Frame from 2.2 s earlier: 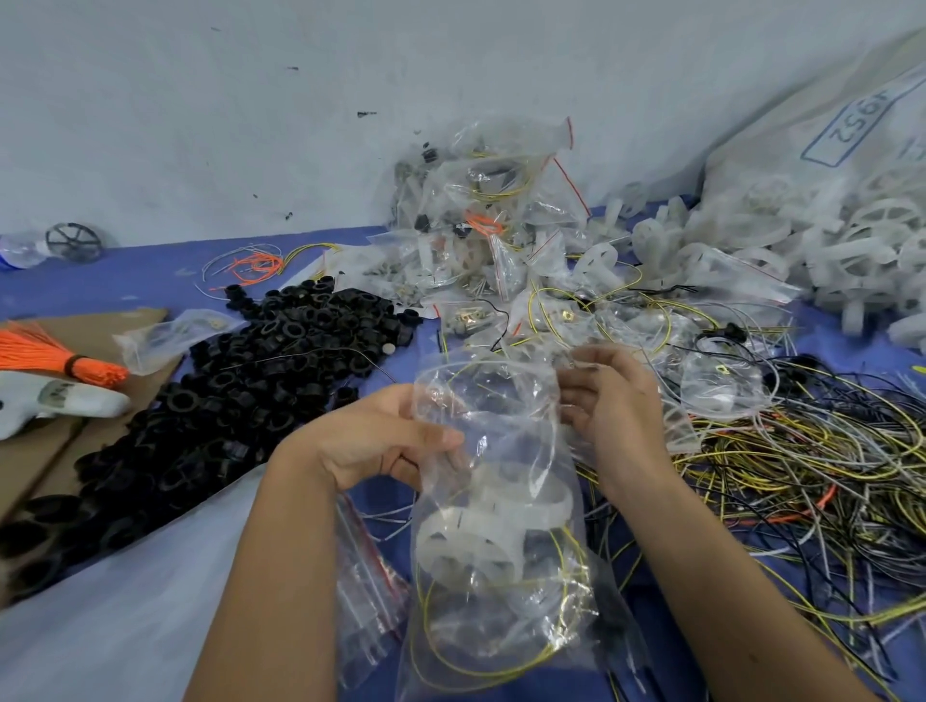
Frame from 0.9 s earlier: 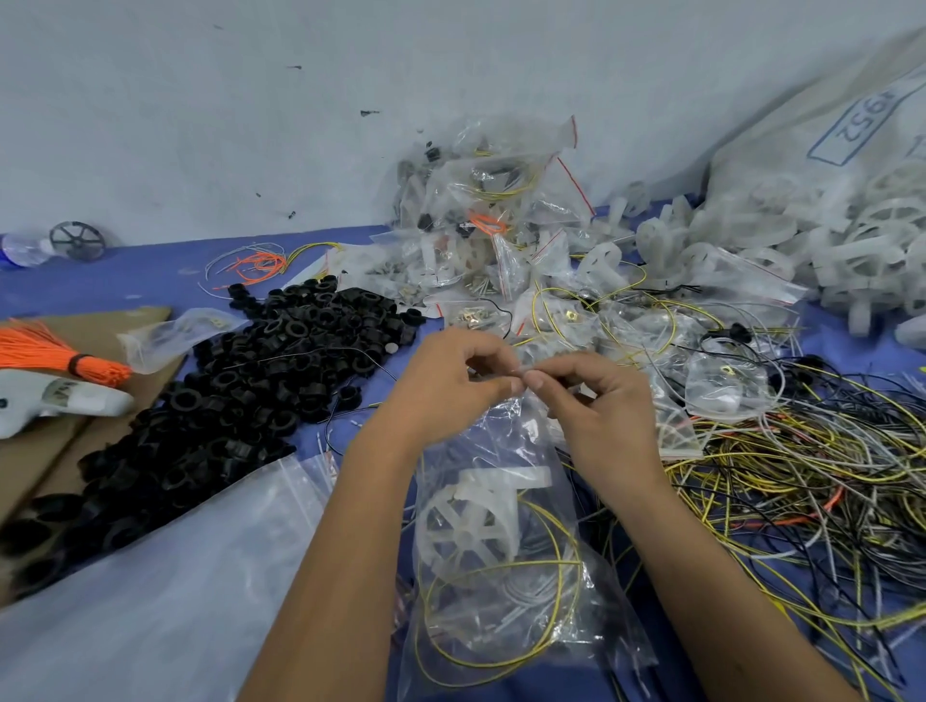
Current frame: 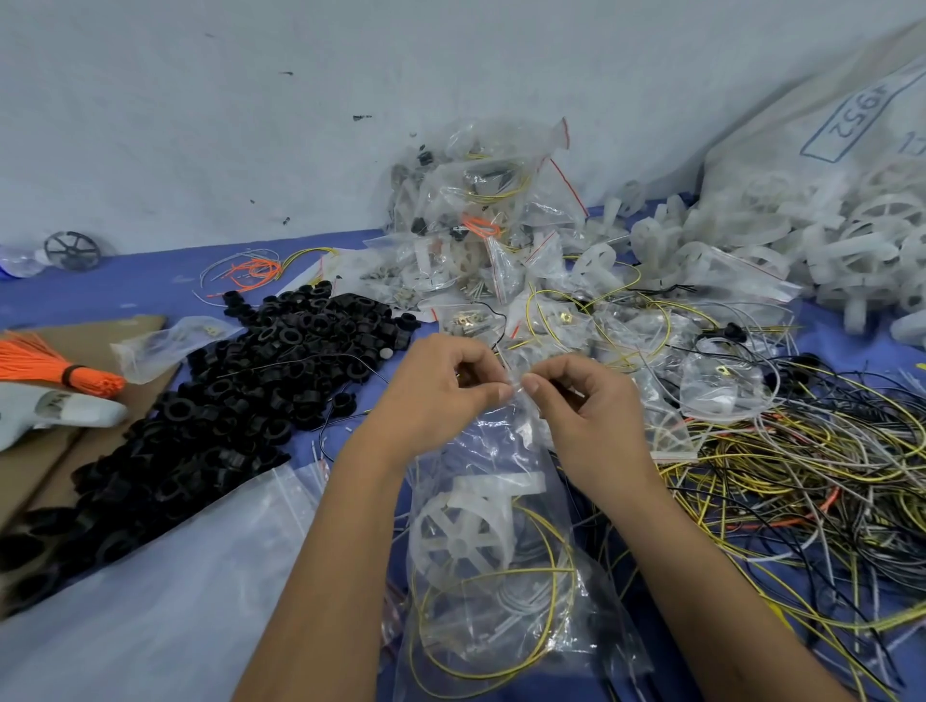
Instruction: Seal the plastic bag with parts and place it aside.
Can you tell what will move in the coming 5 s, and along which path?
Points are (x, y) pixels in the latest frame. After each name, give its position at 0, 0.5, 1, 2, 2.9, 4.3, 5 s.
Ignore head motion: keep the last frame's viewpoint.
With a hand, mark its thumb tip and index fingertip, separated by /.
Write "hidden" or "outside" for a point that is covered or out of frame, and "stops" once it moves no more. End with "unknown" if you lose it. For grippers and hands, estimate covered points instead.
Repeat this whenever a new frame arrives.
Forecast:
left hand: (507, 392)/(501, 393) (512, 384)/(509, 389) (510, 384)/(509, 389) (488, 397)/(484, 401) (474, 404)/(472, 409) (464, 405)/(459, 409) (448, 409)/(447, 408)

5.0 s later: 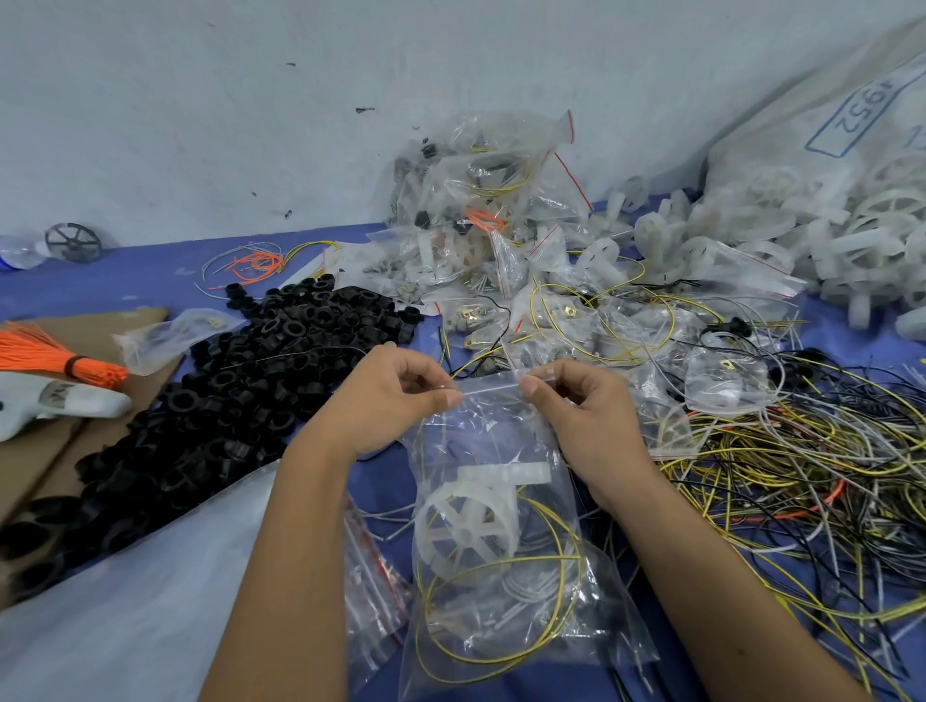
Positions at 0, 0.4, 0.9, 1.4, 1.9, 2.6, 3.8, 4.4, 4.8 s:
left hand: (453, 401)/(452, 400) (445, 401)/(442, 400) (434, 395)/(431, 399) (421, 393)/(416, 398) (396, 386)/(394, 390) (428, 381)/(421, 389) (484, 399)/(478, 389) (493, 405)/(482, 404) (416, 382)/(415, 397)
right hand: (523, 378)/(520, 388) (523, 378)/(522, 390) (526, 376)/(525, 388) (529, 373)/(528, 383) (536, 373)/(534, 382) (533, 373)/(531, 389) (516, 386)/(518, 397) (521, 382)/(517, 388) (557, 356)/(550, 364)

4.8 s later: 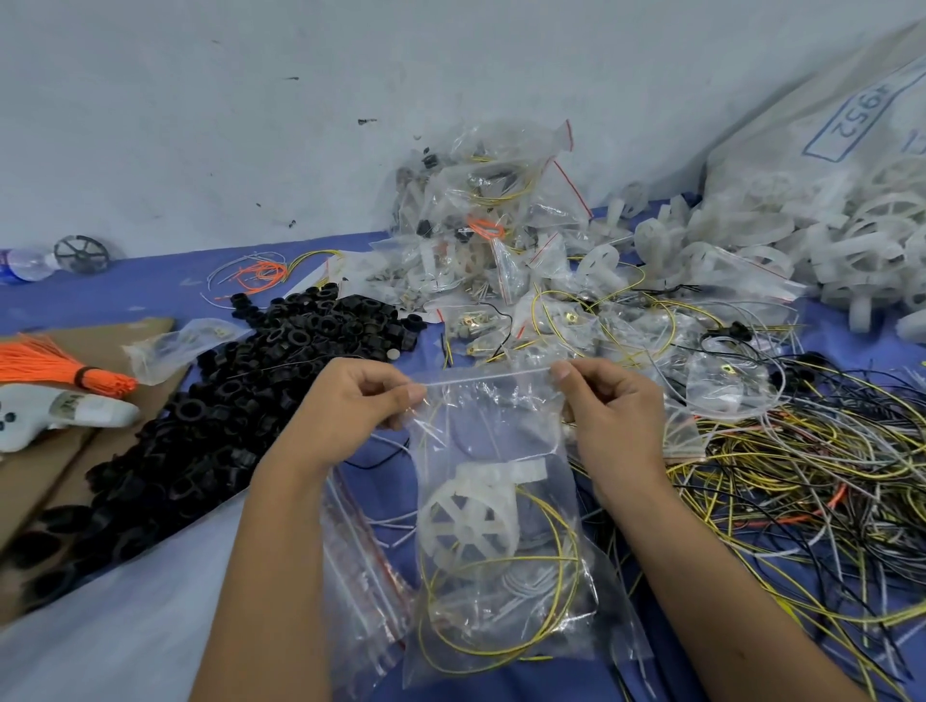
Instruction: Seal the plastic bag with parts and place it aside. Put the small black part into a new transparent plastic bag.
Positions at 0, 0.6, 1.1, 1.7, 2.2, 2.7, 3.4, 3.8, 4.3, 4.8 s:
clear zip bag with white wheels and yellow cable: (496, 521) (471, 478) (473, 445) (482, 275) (466, 150) (485, 155) stops
new transparent zip bag: hidden hidden hidden hidden hidden hidden (201, 613) (210, 606) (243, 574) (384, 500)
left hand: (419, 390)/(419, 405) (410, 341)/(424, 380) (466, 422)/(454, 427) (401, 237)/(441, 278) (449, 188)/(458, 220) (382, 269)/(404, 291) (317, 326)/(353, 350) (348, 286)/(386, 318) (374, 272)/(411, 301) (398, 357)/(428, 381)
right hand: (558, 363)/(551, 372) (509, 407)/(522, 415) (483, 436)/(480, 359) (467, 296)/(506, 259) (480, 170)/(494, 144) (472, 279)/(467, 284) (346, 479)/(376, 514) (355, 511)/(357, 484) (397, 452)/(407, 488) (471, 428)/(503, 433)

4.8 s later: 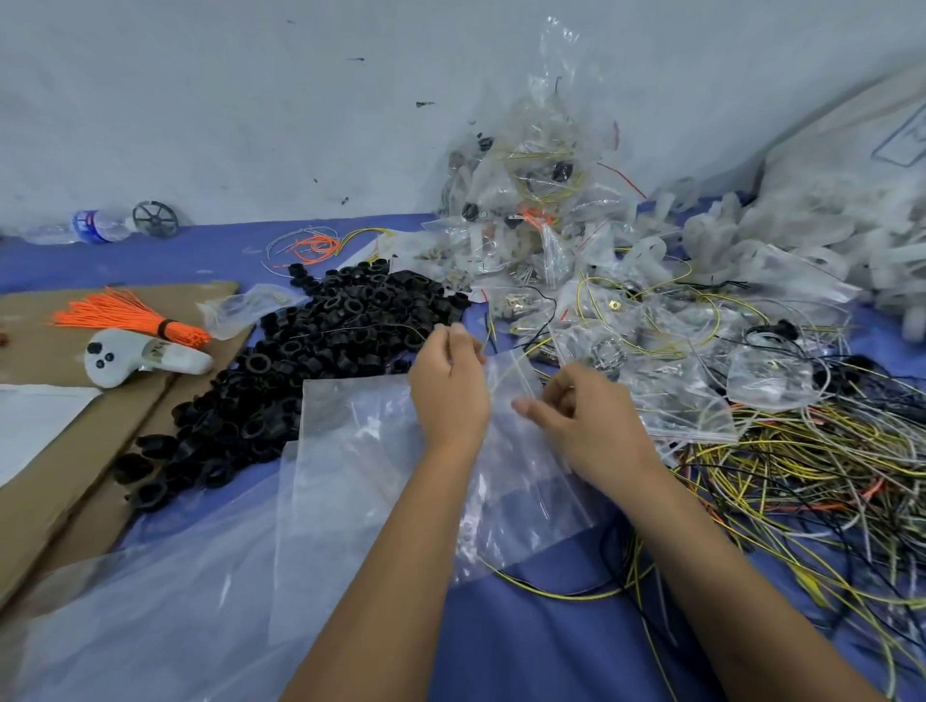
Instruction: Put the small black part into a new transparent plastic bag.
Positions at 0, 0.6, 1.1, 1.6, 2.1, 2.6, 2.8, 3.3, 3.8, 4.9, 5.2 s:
new transparent zip bag: (434, 456) (409, 448) (417, 446) (414, 449) (425, 451) (427, 444) (433, 449) (491, 446) (536, 445) (472, 445) (462, 446)
small black ring: hidden hidden hidden hidden hidden hidden hidden hidden hidden (661, 304) (575, 378)
left hand: (453, 329)/(479, 354) (462, 294)/(487, 314) (449, 354)/(452, 390) (501, 381)/(492, 398) (500, 380)/(485, 414) (486, 354)/(472, 389) (484, 349)/(493, 391) (587, 373)/(585, 387) (637, 387)/(635, 402) (562, 386)/(559, 403) (535, 374)/(536, 398)
right hand: (515, 400)/(545, 407) (502, 406)/(508, 433) (551, 419)/(524, 407) (535, 391)/(533, 427) (529, 401)/(515, 394) (498, 450)/(502, 413) (525, 407)/(520, 403) (784, 314)/(767, 307) (764, 325)/(773, 332) (652, 308)/(640, 280) (573, 385)/(569, 372)

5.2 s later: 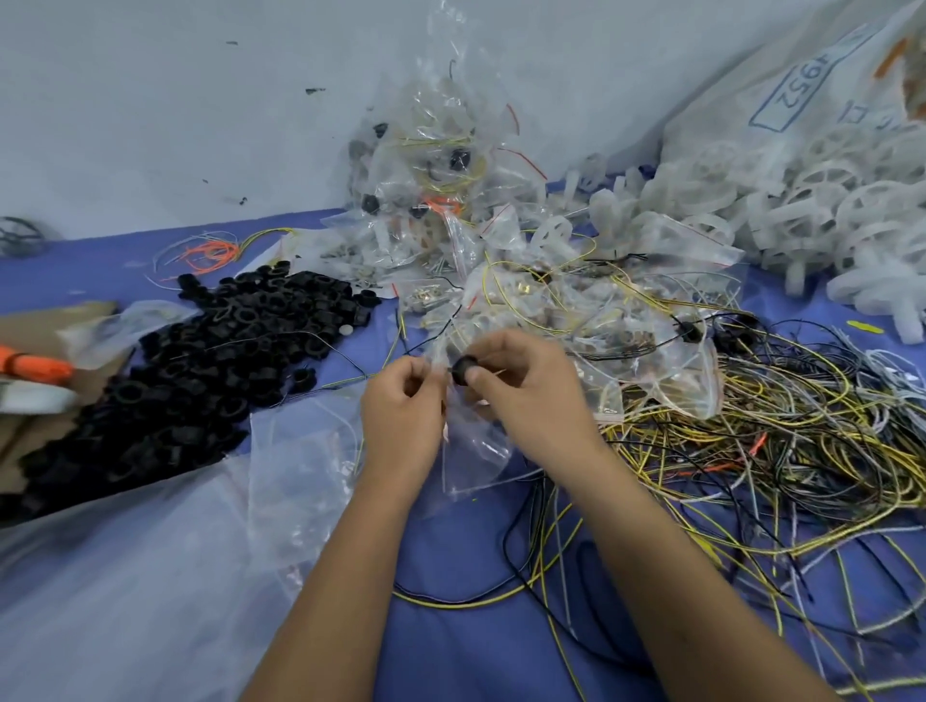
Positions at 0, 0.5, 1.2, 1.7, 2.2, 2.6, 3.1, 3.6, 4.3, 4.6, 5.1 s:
new transparent zip bag: (362, 456) (348, 415) (355, 432) (348, 434) (349, 432) (353, 433) (348, 436) (340, 436) (375, 386) (377, 398) (368, 441)
small black ring: (466, 371) (420, 400) (346, 447) (346, 447) (346, 447) (346, 447) (346, 447) (346, 447) (353, 450) (334, 469) (341, 524)
small clear packet of metal hardware: (575, 378) (575, 378) (575, 378) (575, 378) (557, 330) (498, 377) (486, 363) (465, 387) (414, 397) (377, 417) (358, 464)
left hand: (439, 369)/(440, 394) (446, 363)/(446, 389) (452, 362)/(452, 389) (444, 370)/(449, 394) (447, 364)/(448, 383) (450, 358)/(451, 366) (451, 382)/(453, 385) (414, 356)/(415, 365) (509, 376)/(506, 380) (486, 370)/(483, 375) (489, 372)/(487, 376)
right hand: (473, 376)/(466, 364) (461, 414)/(429, 398) (486, 361)/(471, 359) (554, 377)/(590, 333) (573, 300)/(568, 333) (516, 350)/(513, 338) (486, 377)/(490, 333) (480, 380)/(485, 364) (474, 401)/(472, 413) (473, 360)/(459, 381) (469, 352)/(452, 390)

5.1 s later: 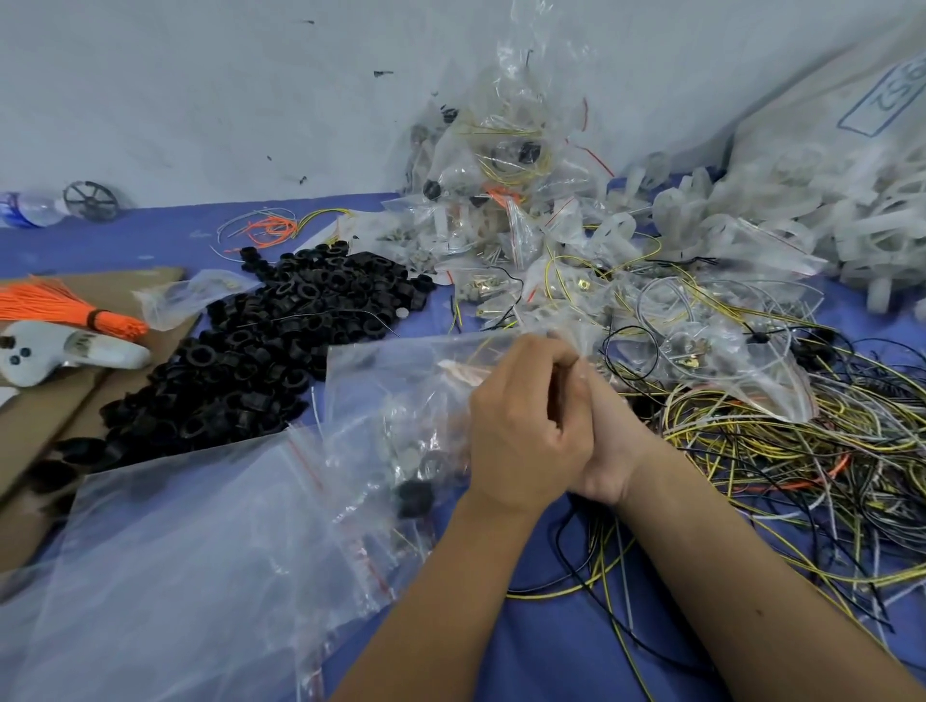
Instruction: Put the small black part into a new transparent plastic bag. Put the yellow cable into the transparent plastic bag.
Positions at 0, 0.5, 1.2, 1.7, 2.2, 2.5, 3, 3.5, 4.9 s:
new transparent zip bag: (434, 420) (435, 432) (411, 444) (409, 429) (433, 428) (449, 426) (454, 420) stops
small black ring: (412, 498) (421, 514) (403, 510) (381, 504) (396, 480) stops
small clear packet of metal hardware: (422, 441) (420, 454) (389, 462) (375, 456) (393, 438) (405, 435) stops
small clear packet with brass fitting: (728, 371) (728, 371) (728, 371) (728, 371) (728, 371) (728, 371) (767, 364) (690, 312) (676, 317)
left hand: (562, 362)/(560, 365) (551, 354)/(548, 360) (503, 336)/(502, 350) (522, 339)/(524, 351) (551, 347)/(553, 362) (586, 386)/(578, 401) (714, 365)/(709, 347) (669, 341)/(670, 303) (769, 422)/(722, 396)
right hand: (540, 340)/(524, 376) (554, 324)/(507, 368) (525, 326)/(459, 374) (549, 323)/(463, 366) (573, 343)/(576, 377) (705, 392)/(705, 394) (781, 390)/(791, 380) (780, 393)/(794, 374) (795, 422)/(783, 416)

